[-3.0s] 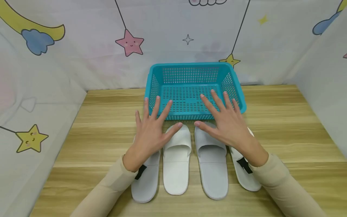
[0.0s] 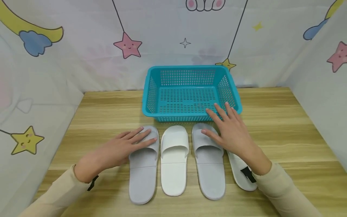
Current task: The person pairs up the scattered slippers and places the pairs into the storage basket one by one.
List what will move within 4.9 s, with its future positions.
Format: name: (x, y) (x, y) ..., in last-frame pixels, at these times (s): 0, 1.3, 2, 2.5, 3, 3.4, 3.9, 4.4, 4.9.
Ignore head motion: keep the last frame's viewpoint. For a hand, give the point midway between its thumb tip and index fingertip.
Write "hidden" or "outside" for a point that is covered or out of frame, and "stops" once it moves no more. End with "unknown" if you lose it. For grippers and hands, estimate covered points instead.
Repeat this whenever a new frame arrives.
light gray slipper: (144, 165) (146, 168) (160, 160) (166, 154) (170, 151) stops
left hand: (140, 148) (136, 151) (144, 149) (148, 147) (151, 146) stops

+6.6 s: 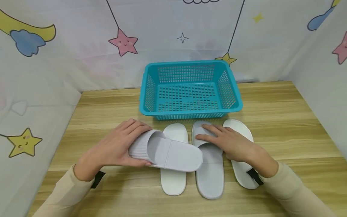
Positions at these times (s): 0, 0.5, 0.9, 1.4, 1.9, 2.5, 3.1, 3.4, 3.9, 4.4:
light gray slipper: (166, 151) (166, 151) (163, 148) (162, 147) (167, 144) (174, 140) (181, 139) (187, 138) (191, 139) (191, 138)
light gray slipper: (209, 161) (209, 163) (203, 161) (200, 158) (204, 154) (202, 153) (197, 153) (192, 153) stops
left hand: (149, 146) (148, 146) (145, 143) (145, 141) (148, 139) (155, 137) (162, 136) (167, 138) (176, 138) (176, 137)
right hand: (207, 141) (212, 140) (210, 139) (205, 142) (207, 140) (207, 137) (203, 136) (199, 137) (196, 138) (196, 138)

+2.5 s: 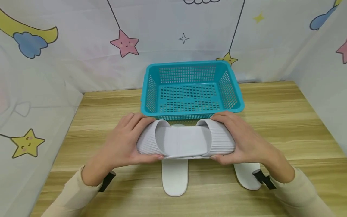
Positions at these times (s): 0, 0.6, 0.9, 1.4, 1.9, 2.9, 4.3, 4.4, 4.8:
light gray slipper: (176, 141) (183, 139) (188, 139) (193, 140) (193, 139) (194, 132) (199, 123) (199, 123) (197, 119)
light gray slipper: (203, 154) (198, 154) (194, 154) (193, 153) (193, 153) (193, 144) (196, 134) (196, 134) (194, 130)
left hand: (157, 138) (164, 137) (169, 138) (177, 139) (177, 138) (152, 118) (152, 122) stops
right hand: (208, 138) (204, 137) (200, 138) (198, 139) (197, 138) (204, 132) (210, 123) (210, 124) (208, 120)

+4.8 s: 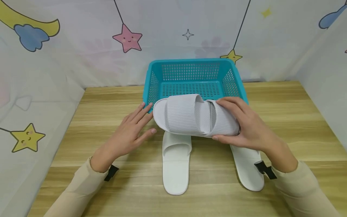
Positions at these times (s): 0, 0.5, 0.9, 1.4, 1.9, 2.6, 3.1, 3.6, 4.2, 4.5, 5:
light gray slipper: (201, 117) (200, 108) (198, 100) (193, 95) (193, 85) (195, 78) (192, 78) (191, 78) (189, 80) stops
light gray slipper: (197, 128) (197, 120) (195, 112) (192, 106) (191, 97) (194, 90) (192, 88) (191, 88) stops
right hand: (212, 119) (212, 110) (207, 103) (204, 97) (203, 89) (203, 80) (200, 79) (198, 79) (195, 80) (193, 80) (192, 79)

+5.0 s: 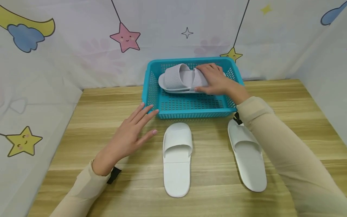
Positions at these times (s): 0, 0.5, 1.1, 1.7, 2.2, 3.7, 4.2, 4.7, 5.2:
light gray slipper: (188, 80) (189, 82) (191, 85) stops
light gray slipper: (189, 89) (189, 89) (191, 92) (191, 93) (191, 93) (191, 93) (195, 93) stops
left hand: (155, 122) (155, 121) (155, 121) (155, 121) (155, 121) (155, 121) (155, 121) (154, 124) (163, 134)
right hand: (192, 79) (194, 81) (196, 86) (197, 86) (197, 86) (194, 83) (207, 72) (220, 86) (228, 100)

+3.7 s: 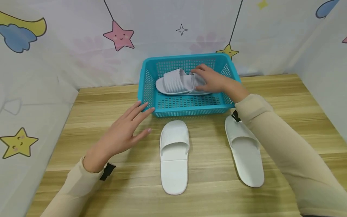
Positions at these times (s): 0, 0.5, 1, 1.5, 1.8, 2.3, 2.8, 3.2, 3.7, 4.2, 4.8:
white slipper: (174, 157) (174, 157) (174, 157) (174, 157) (174, 157) (174, 157) (174, 157) (174, 157) (174, 158) (174, 162) (177, 166)
left hand: (150, 119) (150, 120) (150, 123) (159, 133) (167, 136) (168, 138) (172, 140) (172, 139) (171, 141) (170, 144) (169, 152)
right hand: (189, 80) (201, 69) (214, 83) (222, 98) (227, 110) (229, 127) (232, 130) (231, 130) (230, 129) stops

